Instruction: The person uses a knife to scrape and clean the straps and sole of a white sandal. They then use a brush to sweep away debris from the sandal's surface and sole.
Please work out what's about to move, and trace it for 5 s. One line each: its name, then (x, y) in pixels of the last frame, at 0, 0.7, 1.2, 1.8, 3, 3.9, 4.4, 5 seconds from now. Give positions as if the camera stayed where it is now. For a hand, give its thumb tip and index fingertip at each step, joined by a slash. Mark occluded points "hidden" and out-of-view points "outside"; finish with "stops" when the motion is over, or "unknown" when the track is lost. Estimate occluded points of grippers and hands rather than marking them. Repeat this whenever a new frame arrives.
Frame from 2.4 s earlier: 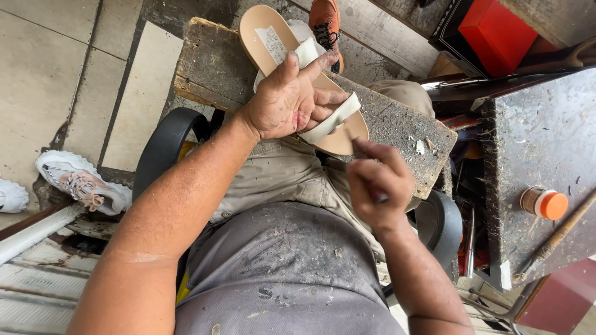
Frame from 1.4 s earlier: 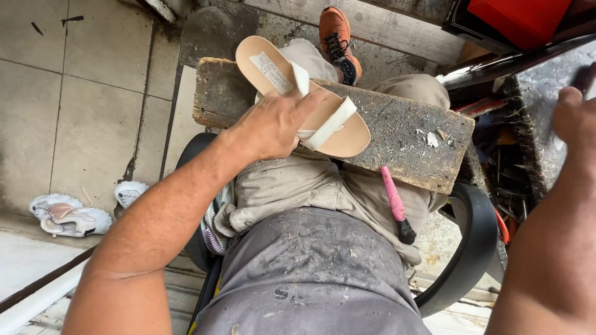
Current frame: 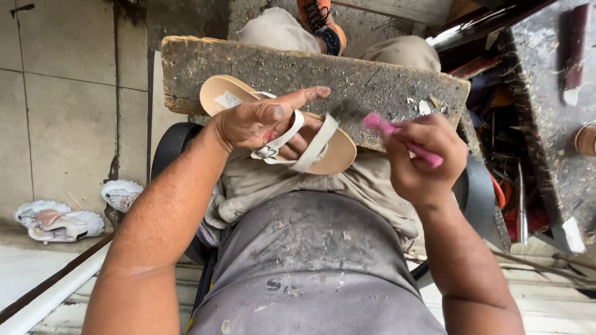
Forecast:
tan sandal with white straps: (279, 128) (334, 103) (313, 103) (324, 100) (341, 103) (350, 99) (352, 93) (356, 96)
pink brush with black bristles: (396, 135) (327, 216) (466, 149) (428, 151) (439, 166) (480, 116) (424, 110) (415, 155)
left hand: (276, 115)/(329, 98) (205, 80)/(326, 33) (292, 104)/(282, 28) (311, 117)/(319, 73) (292, 100)/(323, 53) (296, 84)/(333, 42) (290, 75)/(330, 36) (291, 72)/(330, 33)
right hand: (387, 157)/(379, 166) (345, 223)/(337, 220) (478, 156)/(493, 154) (438, 163)/(468, 158) (427, 154)/(427, 157) (466, 119)/(477, 119) (426, 127)/(436, 127) (426, 158)/(427, 169)

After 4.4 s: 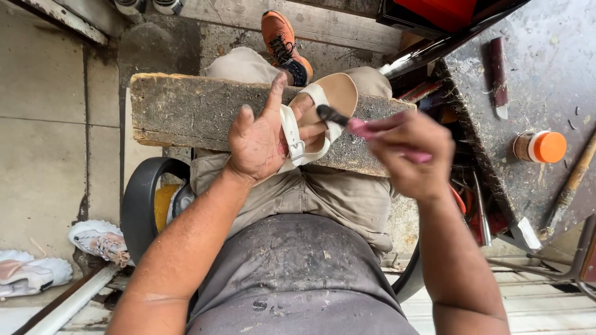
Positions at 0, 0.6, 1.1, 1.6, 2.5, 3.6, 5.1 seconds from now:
tan sandal with white straps: (309, 123) (313, 125) (311, 126) (302, 125) (301, 134) (300, 131) (294, 156)
pink brush with black bristles: (372, 133) (375, 173) (399, 209) (385, 172) (391, 209) (365, 169) (348, 203)
left hand: (249, 112)/(286, 74) (250, 109)/(286, 72) (253, 115)/(288, 73) (245, 117)/(284, 76) (277, 148)/(273, 91) (189, 123)/(250, 86) (288, 203)/(284, 173)
right hand: (374, 148)/(382, 148) (381, 175)/(383, 185) (384, 200)/(389, 200) (385, 169)/(379, 172) (384, 213)/(398, 210) (366, 192)/(364, 209) (357, 203)/(366, 200)

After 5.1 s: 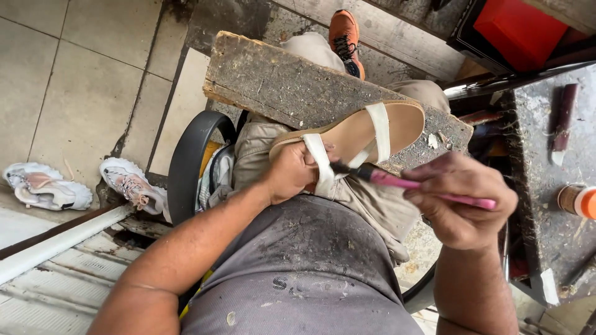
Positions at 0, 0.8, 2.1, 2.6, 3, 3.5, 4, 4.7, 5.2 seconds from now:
tan sandal with white straps: (349, 138) (360, 136) (368, 99) (377, 103) (391, 103) (395, 111) (414, 113) (408, 113) (403, 113)
pink brush with black bristles: (410, 184) (400, 199) (542, 179) (588, 152) (520, 121) (474, 171) (547, 113) (528, 139) (518, 133)
left hand: (331, 180)/(333, 152) (349, 188)/(354, 160) (360, 161)/(400, 133) (367, 160)/(397, 149) (391, 158)/(401, 160) (377, 128)/(409, 79) (383, 120)/(419, 65) (385, 112)/(417, 70) (379, 110)/(404, 71)
right hand: (418, 186)/(431, 184) (409, 208)/(406, 215) (457, 161)/(470, 185) (518, 123)/(515, 144) (411, 130)/(426, 116) (412, 129)/(418, 127) (467, 98)/(462, 99) (430, 107)/(439, 111) (425, 109)/(427, 110)

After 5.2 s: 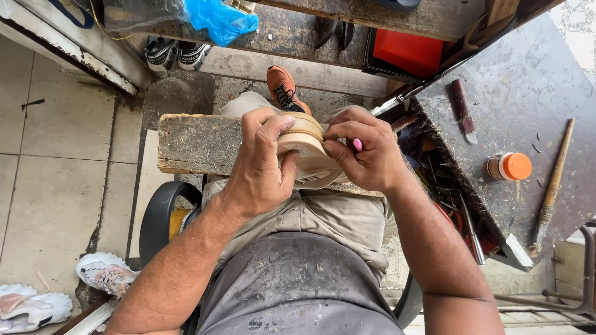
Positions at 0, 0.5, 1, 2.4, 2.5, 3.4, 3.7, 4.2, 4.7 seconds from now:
tan sandal with white straps: (307, 147) (306, 149) (305, 152) (272, 167) (270, 171) (247, 173) (273, 174) (274, 145) (285, 157)
knife with maroon handle: (463, 111) (463, 111) (463, 111) (463, 111) (463, 111) (463, 111) (463, 111) (460, 92) (396, 144)
pink brush with black bristles: (358, 145) (356, 147) (351, 144) (327, 247) (354, 229) (329, 208) (352, 225) stops
left hand: (292, 149)/(291, 118) (294, 153)/(291, 123) (290, 156)/(287, 129) (252, 174)/(205, 154) (240, 169)/(202, 149) (220, 166)/(201, 144) (301, 159)/(316, 112) (285, 167)/(269, 112) (273, 152)/(275, 154)
right hand: (322, 139)/(325, 139) (321, 147)/(327, 147) (333, 149)/(329, 146) (310, 249)/(307, 249) (329, 227)/(325, 229) (327, 224)/(331, 194) (468, 142)/(471, 125) (458, 119)/(472, 102) (370, 160)/(371, 147)

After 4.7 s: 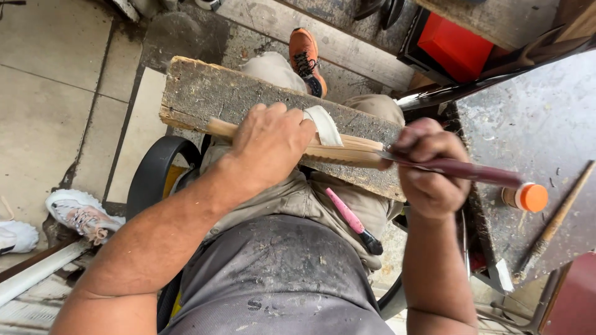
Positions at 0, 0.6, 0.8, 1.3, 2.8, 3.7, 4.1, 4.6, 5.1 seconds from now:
tan sandal with white straps: (307, 144) (299, 138) (299, 159) (299, 199) (319, 222) (326, 230) stops
knife with maroon handle: (452, 167) (379, 151) (378, 153) (387, 191) (437, 186) (382, 244) (378, 245) (373, 246) (378, 245)
left hand: (295, 136)/(297, 138) (309, 110)/(337, 111) (316, 134)/(334, 130) (322, 166)/(321, 164) (344, 209)/(355, 157) (353, 220)/(378, 161) (351, 217)/(379, 159) (348, 213)/(375, 153) (346, 212)/(372, 152)
right hand: (411, 175)/(416, 161) (352, 150)/(371, 139) (354, 146)/(371, 139) (355, 186)/(374, 172) (405, 164)/(429, 166) (355, 212)/(355, 214) (354, 216)/(352, 216) (352, 218)/(350, 220) (356, 214)/(354, 219)

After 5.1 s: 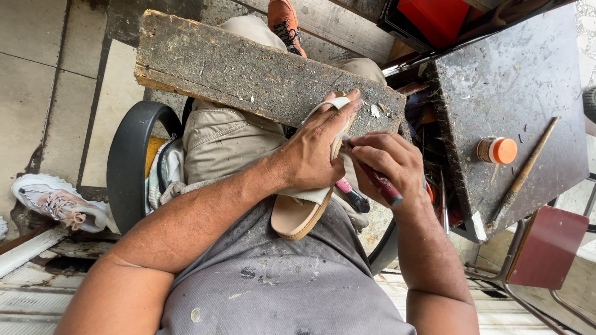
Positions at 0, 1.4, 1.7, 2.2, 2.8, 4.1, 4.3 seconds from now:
tan sandal with white straps: (319, 175) (317, 174) (318, 174) (318, 169) (318, 169) (298, 165) (299, 167)
knife with maroon handle: (374, 175) (370, 176) (377, 169) (373, 160) (373, 170) (393, 153) (383, 159)
left hand: (339, 159)/(363, 96) (336, 158)/(356, 93) (334, 157)/(354, 92) (331, 155)/(349, 84) (333, 156)/(343, 77) (305, 114)/(327, 95) (318, 108)/(326, 97)
right hand: (350, 153)/(349, 156) (345, 153)/(342, 157) (347, 149)/(347, 153) (344, 146)/(348, 148) (343, 144)/(339, 151) (359, 148)/(376, 140) (337, 154)/(354, 146)

